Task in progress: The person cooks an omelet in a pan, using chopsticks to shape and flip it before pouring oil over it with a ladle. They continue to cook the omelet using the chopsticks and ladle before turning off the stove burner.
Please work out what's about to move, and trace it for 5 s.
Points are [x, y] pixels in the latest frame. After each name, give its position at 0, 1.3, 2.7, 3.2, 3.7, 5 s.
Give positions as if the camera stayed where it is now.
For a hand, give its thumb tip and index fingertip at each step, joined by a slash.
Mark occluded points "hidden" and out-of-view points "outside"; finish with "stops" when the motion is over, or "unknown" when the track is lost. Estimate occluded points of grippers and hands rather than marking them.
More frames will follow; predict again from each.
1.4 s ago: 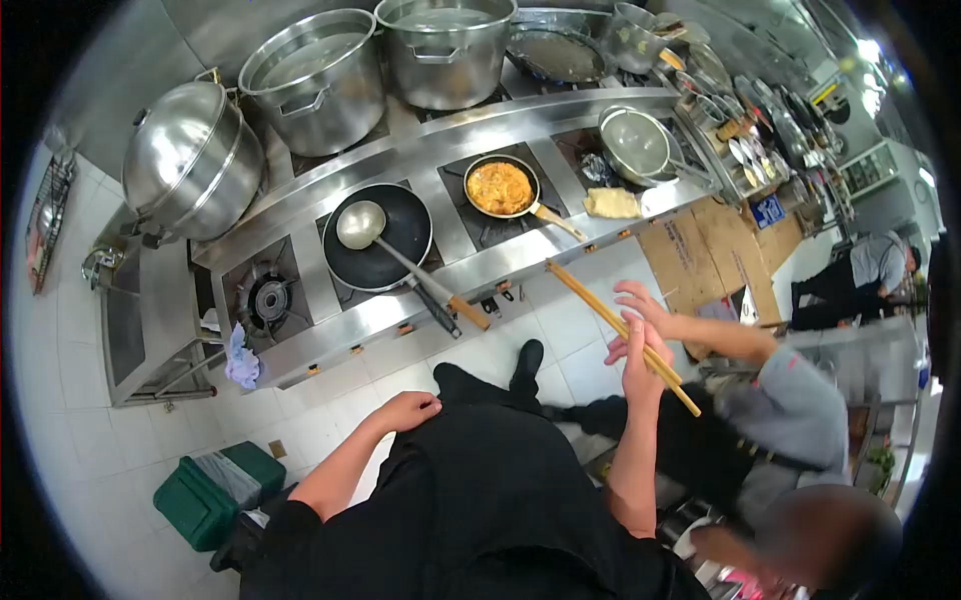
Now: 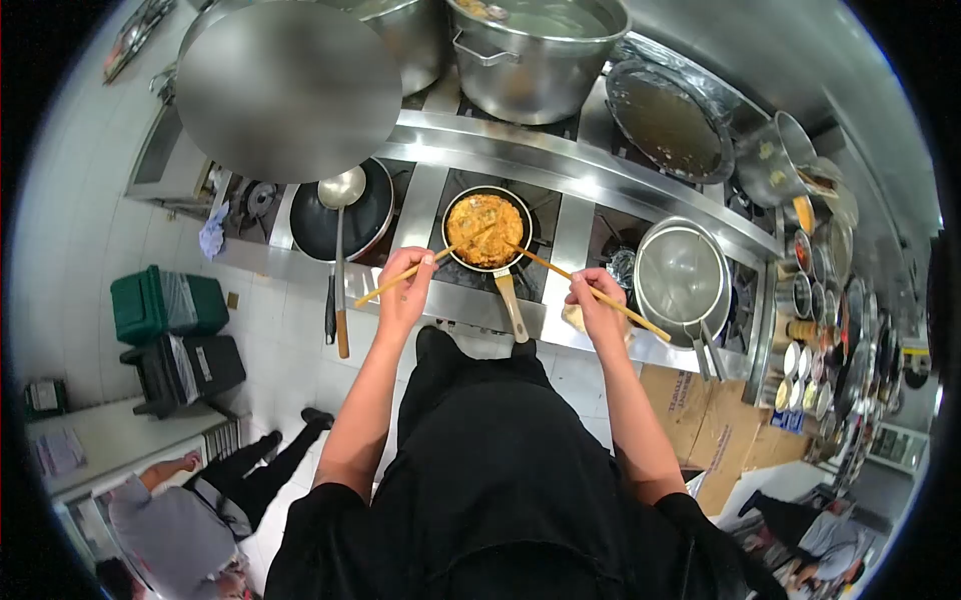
long wooden chopstick: [405, 274] [384, 299] [381, 281] [385, 278] [390, 268] [405, 258]
long wooden chopstick: [592, 291] [594, 282] [554, 261] [552, 253] [550, 243] [559, 236]
left hand: [428, 259]/[429, 256] [413, 278]/[420, 277] [406, 263]/[411, 265] [410, 256]/[412, 260] [411, 250]/[413, 250] [426, 237]/[428, 237]
right hand: [574, 276]/[575, 281] [568, 268]/[560, 268] [535, 250]/[529, 251] [530, 242]/[525, 242] [526, 230]/[521, 232] [541, 221]/[536, 220]

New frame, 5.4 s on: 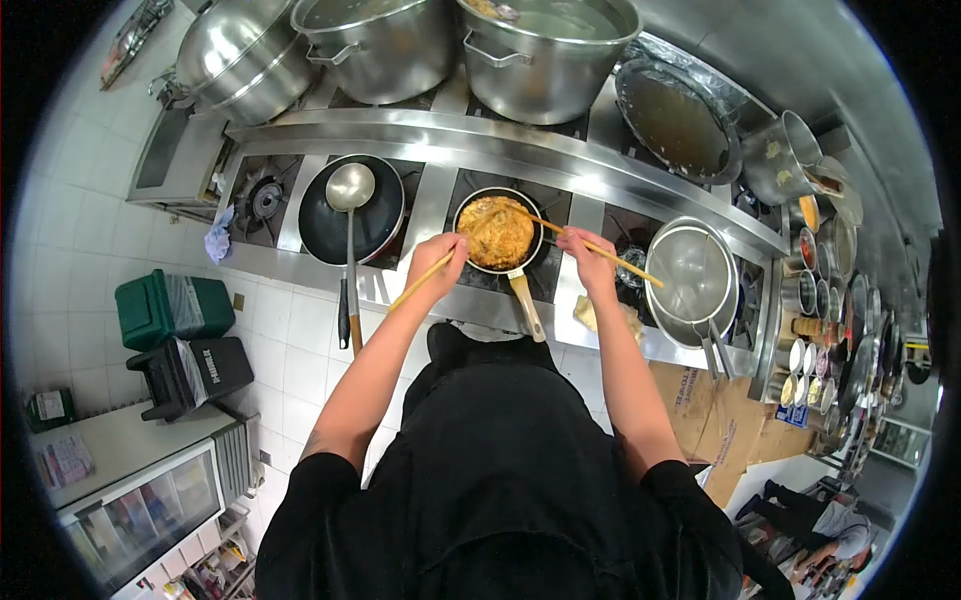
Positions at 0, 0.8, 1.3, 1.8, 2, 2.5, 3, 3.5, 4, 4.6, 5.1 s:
long wooden chopstick: [441, 261] [451, 275] [444, 294] [438, 307] [438, 307] [431, 311] [424, 297] [432, 286] [427, 285] [422, 288] [417, 288]
long wooden chopstick: [586, 244] [604, 267] [611, 280] [613, 289] [611, 288] [613, 286] [601, 276] [593, 267] [593, 262] [581, 262] [573, 260]
left hand: [462, 244]/[463, 242] [476, 256]/[478, 254] [479, 269]/[482, 267] [472, 283]/[476, 282] [469, 286]/[470, 285] [461, 291]/[464, 288] [450, 280]/[451, 281] [453, 269]/[456, 269] [455, 264]/[459, 265] [444, 270]/[448, 269] [434, 271]/[436, 269]
right hand: [570, 232]/[565, 231] [591, 254]/[584, 254] [596, 266]/[591, 265] [592, 277]/[588, 275] [589, 277]/[585, 276] [591, 275]/[586, 275] [581, 266]/[576, 266] [579, 257]/[572, 258] [575, 253]/[570, 251] [561, 252]/[555, 250] [557, 251]/[553, 249]

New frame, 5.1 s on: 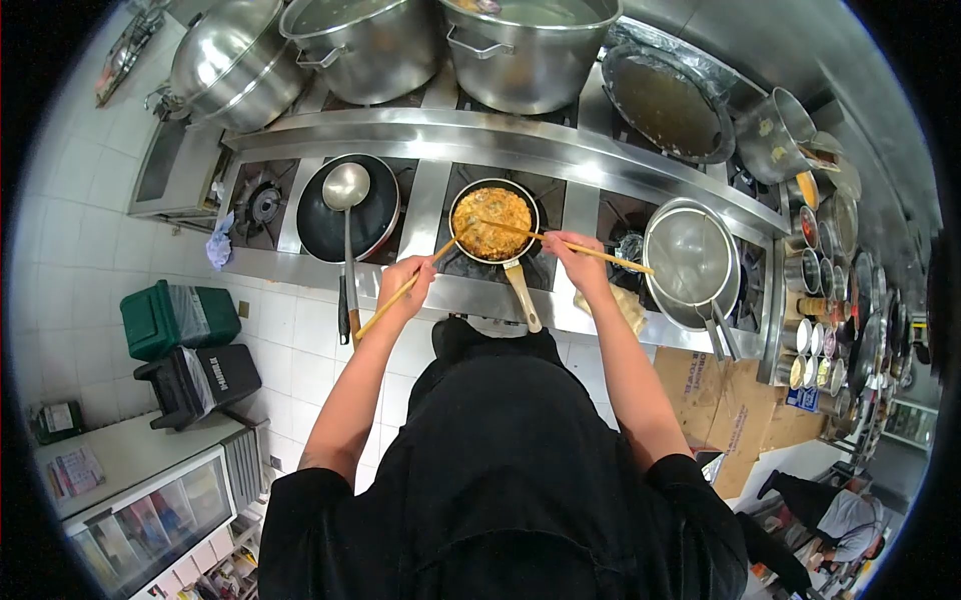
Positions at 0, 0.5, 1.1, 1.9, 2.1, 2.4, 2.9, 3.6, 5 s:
long wooden chopstick: [413, 279] [415, 272] [420, 260] [429, 254] [428, 258] [443, 249] [455, 257] [463, 276] [466, 266]
long wooden chopstick: [568, 244] [574, 236] [576, 235] [561, 228] [578, 227] [583, 234] [589, 249] [594, 266] [595, 261]
left hand: [429, 261]/[432, 260] [435, 254]/[438, 251] [440, 241]/[442, 239] [447, 236]/[447, 232] [448, 233]/[448, 230] [461, 231]/[459, 228] [474, 242]/[475, 238] [486, 259]/[486, 255] [486, 248]/[487, 244]
right hand: [551, 236]/[547, 235] [555, 226]/[550, 225] [557, 227]/[553, 226] [540, 220]/[539, 218] [555, 216]/[553, 212] [562, 224]/[561, 219] [572, 237]/[572, 233] [577, 253]/[576, 248] [575, 244]/[574, 239]

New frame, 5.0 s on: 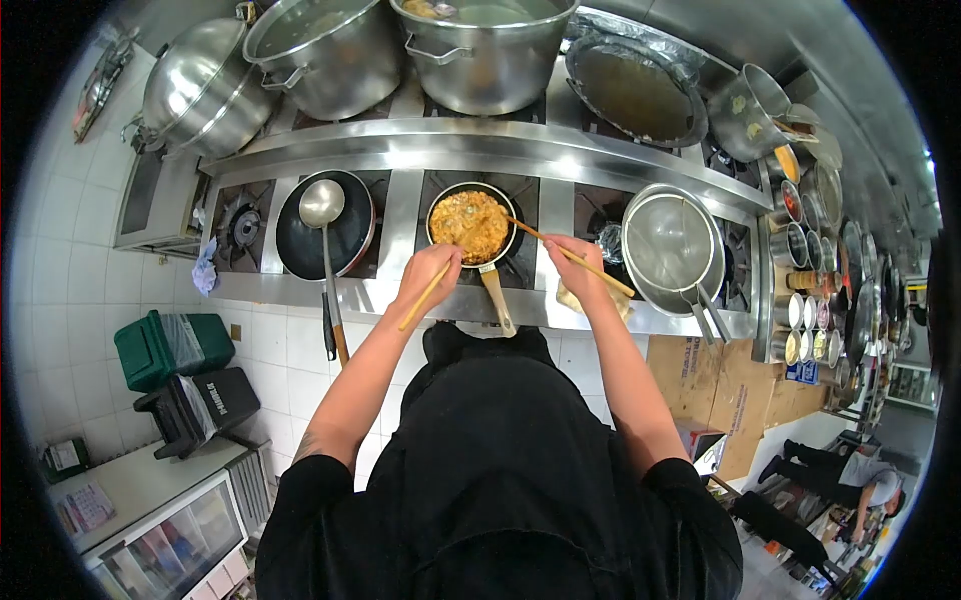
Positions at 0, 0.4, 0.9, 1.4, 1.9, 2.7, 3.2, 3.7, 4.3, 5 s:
long wooden chopstick: [441, 273] [427, 289] [433, 294] [429, 295] [428, 307] [417, 310] [410, 317] [413, 311] [418, 314] [396, 310]
long wooden chopstick: [571, 256] [576, 266] [563, 269] [570, 265] [574, 276] [571, 270] [576, 271] [567, 263] [567, 268] [555, 274]
left hand: [459, 253]/[461, 249] [453, 268]/[455, 262] [451, 275]/[453, 272] [451, 271]/[453, 267] [449, 285]/[450, 280] [443, 288]/[445, 284] [435, 293]/[437, 289] [435, 292]/[438, 289] [442, 292]/[444, 291] [415, 288]/[417, 286]
right hand: [549, 241]/[548, 236] [555, 254]/[553, 248] [544, 261]/[544, 254] [548, 255]/[547, 249] [550, 264]/[550, 259] [544, 259]/[544, 254] [542, 262]/[541, 259] [539, 260]/[541, 258] [536, 261]/[538, 260] [519, 265]/[518, 262]

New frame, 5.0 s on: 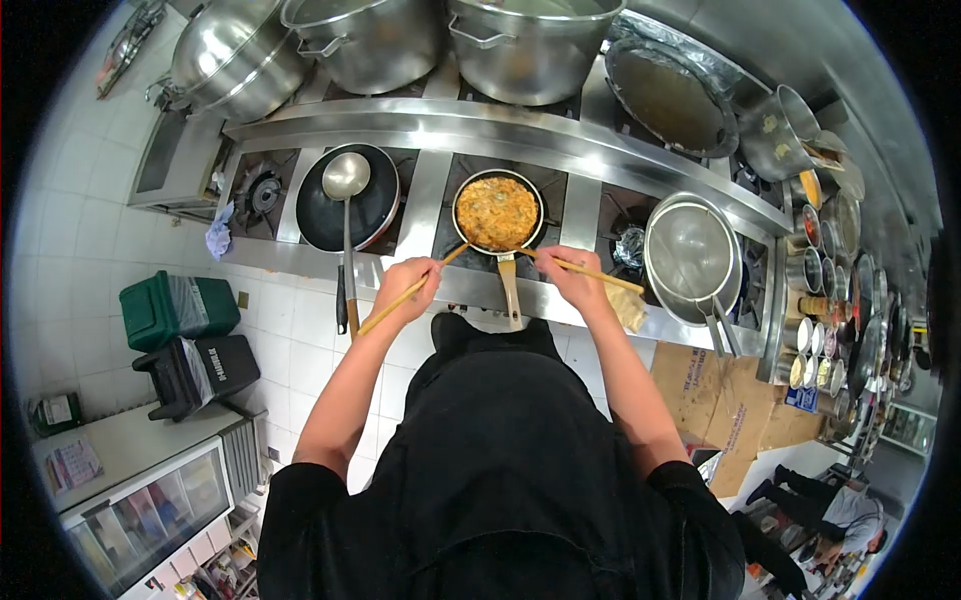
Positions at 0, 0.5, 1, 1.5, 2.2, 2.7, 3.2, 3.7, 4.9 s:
long wooden chopstick: [414, 288] [452, 290] [270, 296] [266, 304] [360, 248] [362, 258] [356, 253] [351, 272] [325, 306]
long wooden chopstick: [578, 268] [492, 249] [279, 267] [269, 270] [378, 233] [379, 241] [374, 233] [366, 246] [334, 276]
steel ladle with wooden handle: [347, 240] [347, 240] [347, 240] [347, 237] [708, 208] [703, 198] [705, 197] [689, 218] [536, 236]
left hand: [437, 268]/[439, 266] [488, 275]/[476, 241] [295, 294]/[275, 267] [281, 302]/[264, 277] [381, 258]/[368, 227] [384, 272]/[370, 242] [377, 263]/[363, 235] [372, 272]/[357, 243] [343, 302]/[326, 276]
right hand: [543, 255]/[542, 253] [490, 248]/[487, 222] [361, 280]/[379, 279] [351, 275]/[357, 278] [689, 252]/[701, 237] [690, 233]/[695, 221] [693, 230]/[692, 229] [700, 289]/[691, 264] [549, 294]/[552, 267]

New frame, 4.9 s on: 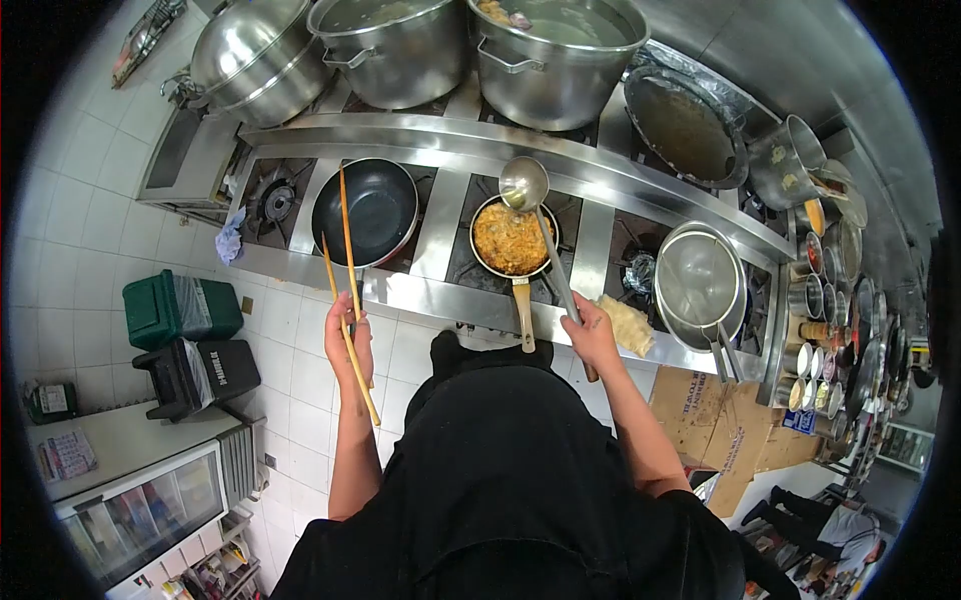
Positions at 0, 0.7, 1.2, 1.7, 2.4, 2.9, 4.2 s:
long wooden chopstick: [344, 322] [359, 313] [371, 305] [371, 314] [366, 305] [366, 297] [356, 319]
long wooden chopstick: [354, 292] [372, 285] [386, 279] [386, 285] [382, 287] [383, 278] [369, 292]
steel ladle with wooden handle: [554, 262] [592, 290] [556, 302] [665, 254] [705, 210] [716, 215] [541, 281]
left hand: [363, 319]/[347, 292] [378, 310]/[365, 283] [390, 301]/[376, 274] [389, 307]/[376, 279] [390, 313]/[374, 286] [389, 300]/[375, 271] [376, 314]/[359, 289]
right hand: [564, 320]/[567, 293] [601, 358]/[607, 326] [584, 374]/[586, 340] [636, 334]/[653, 311] [691, 240]/[704, 229] [705, 247]/[702, 244] [561, 339]/[563, 311]

